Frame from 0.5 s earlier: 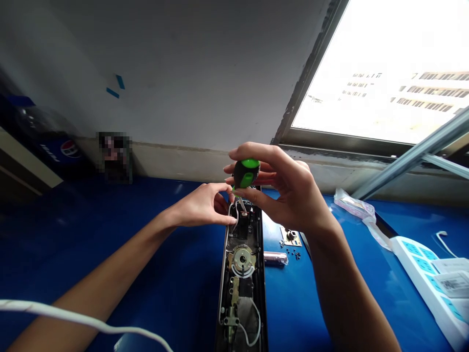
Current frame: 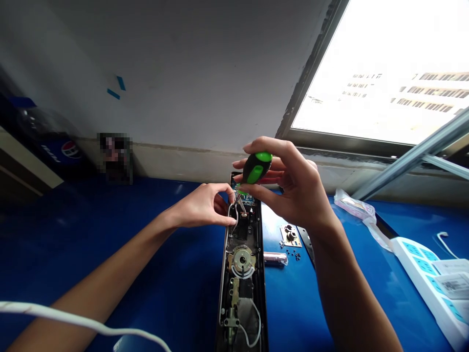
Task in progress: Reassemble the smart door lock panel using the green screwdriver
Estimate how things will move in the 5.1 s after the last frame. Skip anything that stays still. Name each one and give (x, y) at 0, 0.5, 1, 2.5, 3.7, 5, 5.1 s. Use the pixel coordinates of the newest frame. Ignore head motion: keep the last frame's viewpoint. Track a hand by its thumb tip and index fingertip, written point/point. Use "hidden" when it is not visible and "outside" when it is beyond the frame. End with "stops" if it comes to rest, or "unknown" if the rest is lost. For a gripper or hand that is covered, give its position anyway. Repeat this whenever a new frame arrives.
green and black screwdriver: (252, 173) (249, 174) (246, 179) (299, 203) (310, 172) stops
left hand: (236, 224)/(236, 204) (237, 223)/(235, 205) (238, 223)/(239, 204) (280, 240)/(284, 239) (262, 231)/(259, 231) (259, 228)/(260, 211) (258, 230)/(262, 212)
right hand: (246, 188)/(242, 151) (247, 191)/(237, 152) (246, 194)/(231, 159) (294, 208)/(290, 188) (299, 173)/(314, 132) (298, 167)/(321, 123) (299, 168)/(321, 124)

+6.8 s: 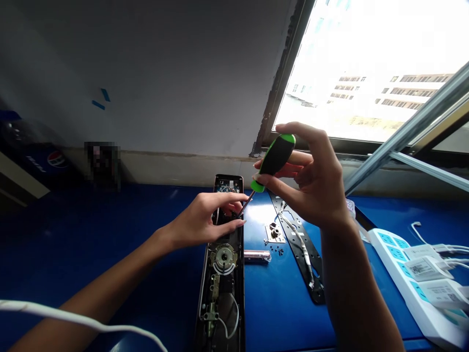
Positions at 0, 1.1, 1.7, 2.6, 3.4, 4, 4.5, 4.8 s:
green and black screwdriver: (267, 172) (250, 183) (248, 185) (251, 189) (248, 187) stops
left hand: (241, 224)/(251, 200) (227, 216)/(243, 212) (228, 218)/(234, 209) (226, 221)/(234, 210) (226, 221)/(233, 211) (226, 225)/(229, 208) stops
right hand: (261, 185)/(275, 130) (248, 195)/(244, 160) (254, 186)/(245, 156) (251, 190)/(247, 163) (253, 188)/(245, 162) (257, 183)/(248, 154) (246, 194)/(243, 166) (251, 187)/(243, 162)

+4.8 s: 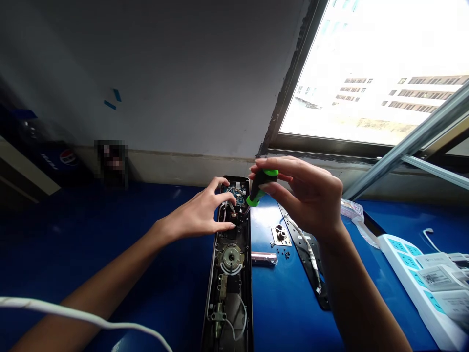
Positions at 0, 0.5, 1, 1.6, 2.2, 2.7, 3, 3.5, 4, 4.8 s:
green and black screwdriver: (259, 189) (259, 188) (262, 194) (264, 190) (262, 192) (261, 190) (262, 189) (302, 186) (280, 204) (300, 179)
left hand: (235, 228)/(236, 207) (235, 227)/(235, 207) (236, 229)/(236, 207) (238, 230)/(238, 206) (239, 230)/(239, 206) (240, 229)/(240, 207) (239, 228)/(241, 206) (250, 217)/(251, 202) (268, 245)/(268, 238) (256, 230)/(254, 232)
right hand: (263, 189)/(258, 163) (267, 187)/(257, 165) (257, 205)/(258, 178) (257, 202)/(256, 174) (252, 205)/(251, 178) (254, 202)/(252, 174) (254, 200)/(255, 173) (290, 194)/(295, 174) (273, 210)/(274, 196) (296, 171)/(308, 153)

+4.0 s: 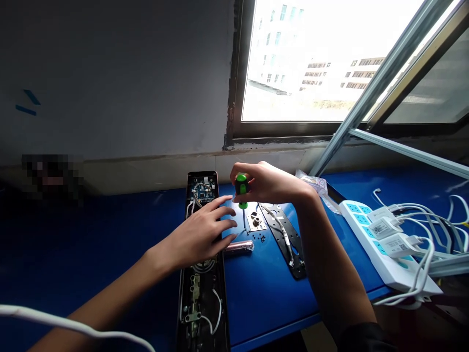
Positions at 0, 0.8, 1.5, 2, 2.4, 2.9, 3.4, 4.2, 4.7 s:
green and black screwdriver: (242, 194) (239, 167) (246, 158) (243, 161) (246, 159) (230, 152) (213, 158) (201, 166) (207, 166)
small black screw: hidden (211, 217) (206, 205) (205, 210) (205, 208) (199, 205) hidden hidden hidden
left hand: (236, 236)/(238, 229) (220, 224)/(221, 227) (210, 216)/(218, 197) (208, 219)/(220, 199) (208, 216)/(218, 194) (207, 211)/(214, 183) (203, 217)/(206, 203) (208, 219)/(211, 201) (209, 219)/(211, 201)
right hand: (235, 201)/(235, 187) (230, 160)/(245, 139) (241, 143)/(256, 129) (236, 148)/(251, 131) (240, 143)/(256, 131) (223, 163)/(242, 101) (210, 171)/(205, 124) (206, 166)/(187, 134) (211, 160)/(198, 135)

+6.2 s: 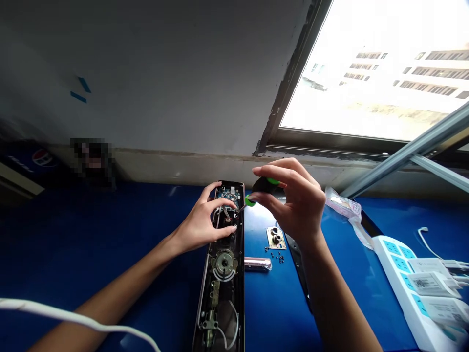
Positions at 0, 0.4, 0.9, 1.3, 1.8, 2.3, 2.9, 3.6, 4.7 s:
green and black screwdriver: (261, 191) (262, 191) (253, 192) (245, 200) (253, 200) (249, 198) (243, 200) (289, 193) (276, 212)
right hand: (259, 190)/(256, 169) (262, 191)/(262, 163) (263, 195)/(258, 161) (243, 208)/(237, 182) (247, 205)/(246, 180) (241, 209)/(239, 183) (239, 211)/(234, 181) (275, 196)/(286, 169) (269, 214)/(271, 200)

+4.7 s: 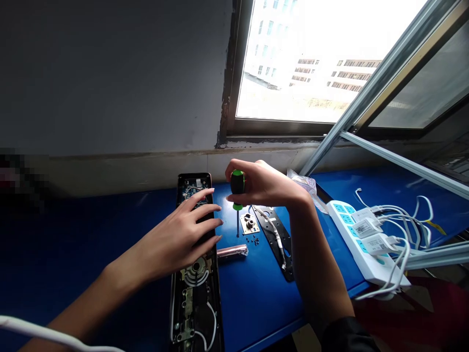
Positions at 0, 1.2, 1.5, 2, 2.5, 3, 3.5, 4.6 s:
green and black screwdriver: (237, 196) (225, 175) (207, 183) (183, 173) (172, 185) (157, 192) (136, 199) (142, 205)
small black screw: (238, 237) (189, 235) (182, 243) (162, 241) (134, 239) hidden hidden hidden
left hand: (217, 237)/(224, 227) (200, 241)/(194, 246) (196, 248)/(187, 254) (178, 238)/(178, 219) (181, 236)/(170, 233) (179, 236)/(172, 235) (179, 237)/(172, 236) (179, 246)/(182, 231)
right hand: (231, 200)/(231, 185) (212, 177)/(228, 137) (202, 198)/(198, 132) (184, 202)/(171, 126) (179, 207)/(149, 143) (168, 211)/(129, 158) (158, 211)/(109, 162) (173, 202)/(116, 171)

